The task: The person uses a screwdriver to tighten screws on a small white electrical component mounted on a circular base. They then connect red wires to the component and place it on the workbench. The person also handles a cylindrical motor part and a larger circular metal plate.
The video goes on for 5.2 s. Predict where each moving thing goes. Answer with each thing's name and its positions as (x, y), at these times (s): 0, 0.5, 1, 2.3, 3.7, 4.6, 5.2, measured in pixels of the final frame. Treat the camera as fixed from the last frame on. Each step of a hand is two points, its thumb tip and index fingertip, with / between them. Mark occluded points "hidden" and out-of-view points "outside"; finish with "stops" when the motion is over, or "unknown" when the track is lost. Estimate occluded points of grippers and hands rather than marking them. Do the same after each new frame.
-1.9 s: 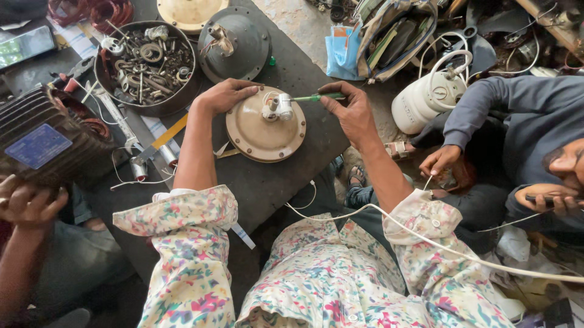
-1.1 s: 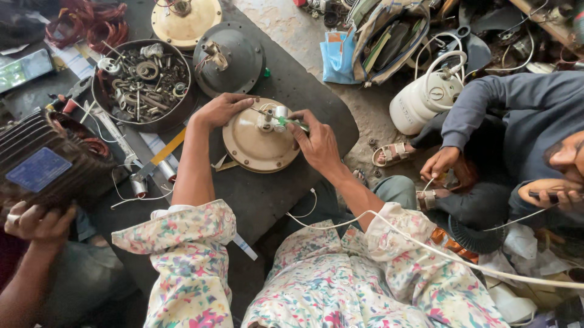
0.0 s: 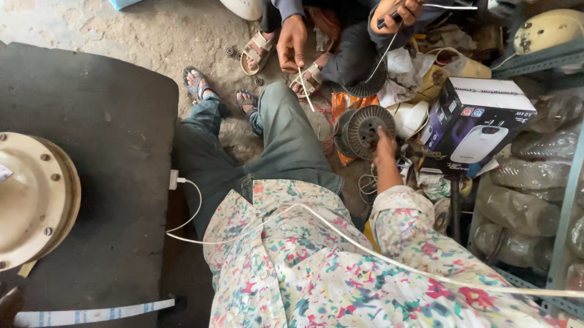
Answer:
red wires: hidden (327, 139) (327, 139) (318, 116) (489, 57) outside (235, 19)
left hand: (6, 286)/outside (12, 283)/outside (77, 242)/(67, 227) (107, 212)/(95, 196) (286, 147)/(274, 86) outside outside
right hand: (379, 110)/(379, 109) (381, 112)/(352, 121) (387, 126)/(351, 117) (367, 112)/(343, 112) (535, 26)/(473, 11) (272, 123)/(276, 58) (351, 42)/(347, 37)

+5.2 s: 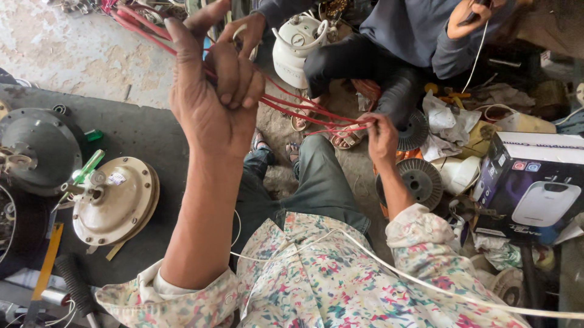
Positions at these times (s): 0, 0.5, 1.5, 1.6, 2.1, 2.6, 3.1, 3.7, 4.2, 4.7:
red wires: (265, 98) (298, 113) (292, 202) (293, 216) (298, 222) (334, 233) (341, 231) (358, 210) (279, 171) (236, 175)
left hand: (170, 41)/(223, 27) (252, 44)/(291, 47) (300, 150)/(327, 156) (307, 172)/(330, 176) (317, 176)/(336, 182) (339, 195)/(346, 201) (337, 197)/(333, 202) (332, 136)/(338, 118) (234, 143)/(241, 126) (214, 159)/(217, 141)
right hand: (364, 108)/(361, 104) (392, 143)/(396, 139) (426, 159)/(430, 155) (412, 162)/(417, 159) (458, 178)/(454, 172) (559, 212)/(559, 199) (523, 197)/(519, 184) (411, 149)/(413, 133) (307, 152)/(299, 137) (223, 159)/(215, 145)

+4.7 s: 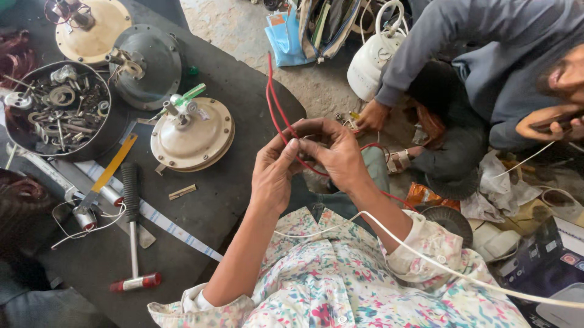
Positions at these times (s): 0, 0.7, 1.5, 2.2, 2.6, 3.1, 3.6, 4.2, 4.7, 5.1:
red wires: (306, 162) (247, 180) (238, 212) (210, 222) (209, 220) (209, 221) (203, 219) (200, 219) (204, 219) (216, 225)
left hand: (295, 140)/(302, 124) (193, 161)/(208, 149) (184, 206)/(195, 194) (145, 223)/(157, 208) (138, 218)/(155, 206) (128, 225)/(143, 214) (122, 216)/(137, 206) (117, 216)/(134, 205) (122, 215)/(140, 201) (131, 221)/(152, 210)
right hand: (300, 143)/(298, 127) (320, 199)/(316, 187) (314, 201)/(312, 193) (405, 168)/(401, 165) (348, 196)/(353, 192) (350, 190)/(352, 189) (346, 191)/(348, 190) (346, 191)/(346, 191) (347, 191)/(347, 191) (355, 183)/(353, 181)

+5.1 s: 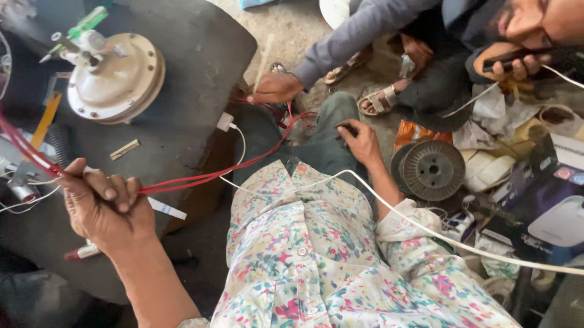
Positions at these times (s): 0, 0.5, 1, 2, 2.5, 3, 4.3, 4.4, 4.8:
green-handled screwdriver: (80, 29) (80, 29) (80, 29) (114, 32) (114, 43) (136, 54) (182, 43) stops
beige round fan motor with white capacitor: (116, 78) (116, 78) (116, 78) (128, 77) (125, 76) (124, 77) (167, 68) stops
red wires: (173, 184) (173, 191) (167, 188) (157, 182) (160, 178) (153, 188) (184, 180) stops
left hand: (62, 187)/(87, 173) (72, 194)/(88, 161) (91, 180)/(107, 154) (89, 166)/(91, 142) (97, 153)/(94, 133) (98, 145)/(83, 136) (133, 113)/(138, 122) stops
right hand: (334, 123)/(333, 122) outside (125, 12)/outside (140, 30)/(160, 38) (128, 31)/(161, 52) (156, 42)/(171, 66) (207, 27)/(211, 54) (206, 27)/(212, 53) (202, 27)/(209, 55)

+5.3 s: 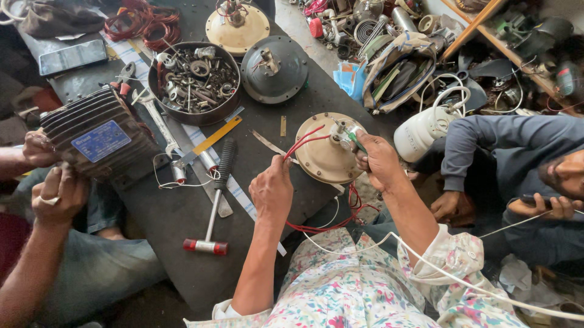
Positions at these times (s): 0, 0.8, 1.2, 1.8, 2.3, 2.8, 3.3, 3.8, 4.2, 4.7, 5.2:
left hand: (287, 160)/(283, 165) (293, 161)/(288, 145) (295, 167)/(293, 154) (294, 165)/(293, 159) (295, 165)/(291, 170) stops
right hand: (360, 130)/(352, 146) (360, 129)/(352, 146) (361, 126)/(352, 142) (360, 126)/(354, 142) (356, 126)/(349, 145) (354, 127)/(348, 145) (353, 127)/(346, 145) stops

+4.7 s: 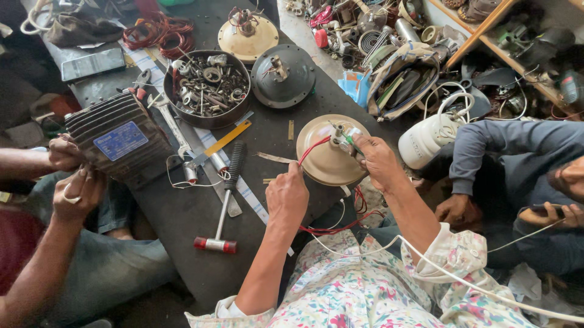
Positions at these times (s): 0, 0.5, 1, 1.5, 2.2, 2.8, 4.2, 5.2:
green-handled screwdriver: (351, 141) (352, 142) (367, 140) (376, 154) (371, 163) (367, 163) (327, 137) hidden
beige round fan motor with white capacitor: (333, 149) (334, 150) (342, 148) (351, 159) (341, 168) (339, 170) (302, 141) (302, 139)
red wires: (307, 230) (307, 230) (294, 221) (296, 201) (300, 197) (300, 194) (280, 219) (302, 226)
left hand: (301, 169)/(297, 174) (301, 170)/(297, 175) (281, 163)/(282, 169) (273, 169)/(286, 174) (279, 174)/(291, 178) (277, 170)/(288, 173) (258, 199)/(270, 200) (280, 202)/(293, 205)
right hand: (354, 131)/(346, 145) (355, 130)/(349, 147) (368, 128)/(362, 145) (380, 143)/(373, 159) (377, 154)/(370, 171) (374, 156)/(366, 173) (324, 140)/(326, 139) (350, 194)/(350, 191)

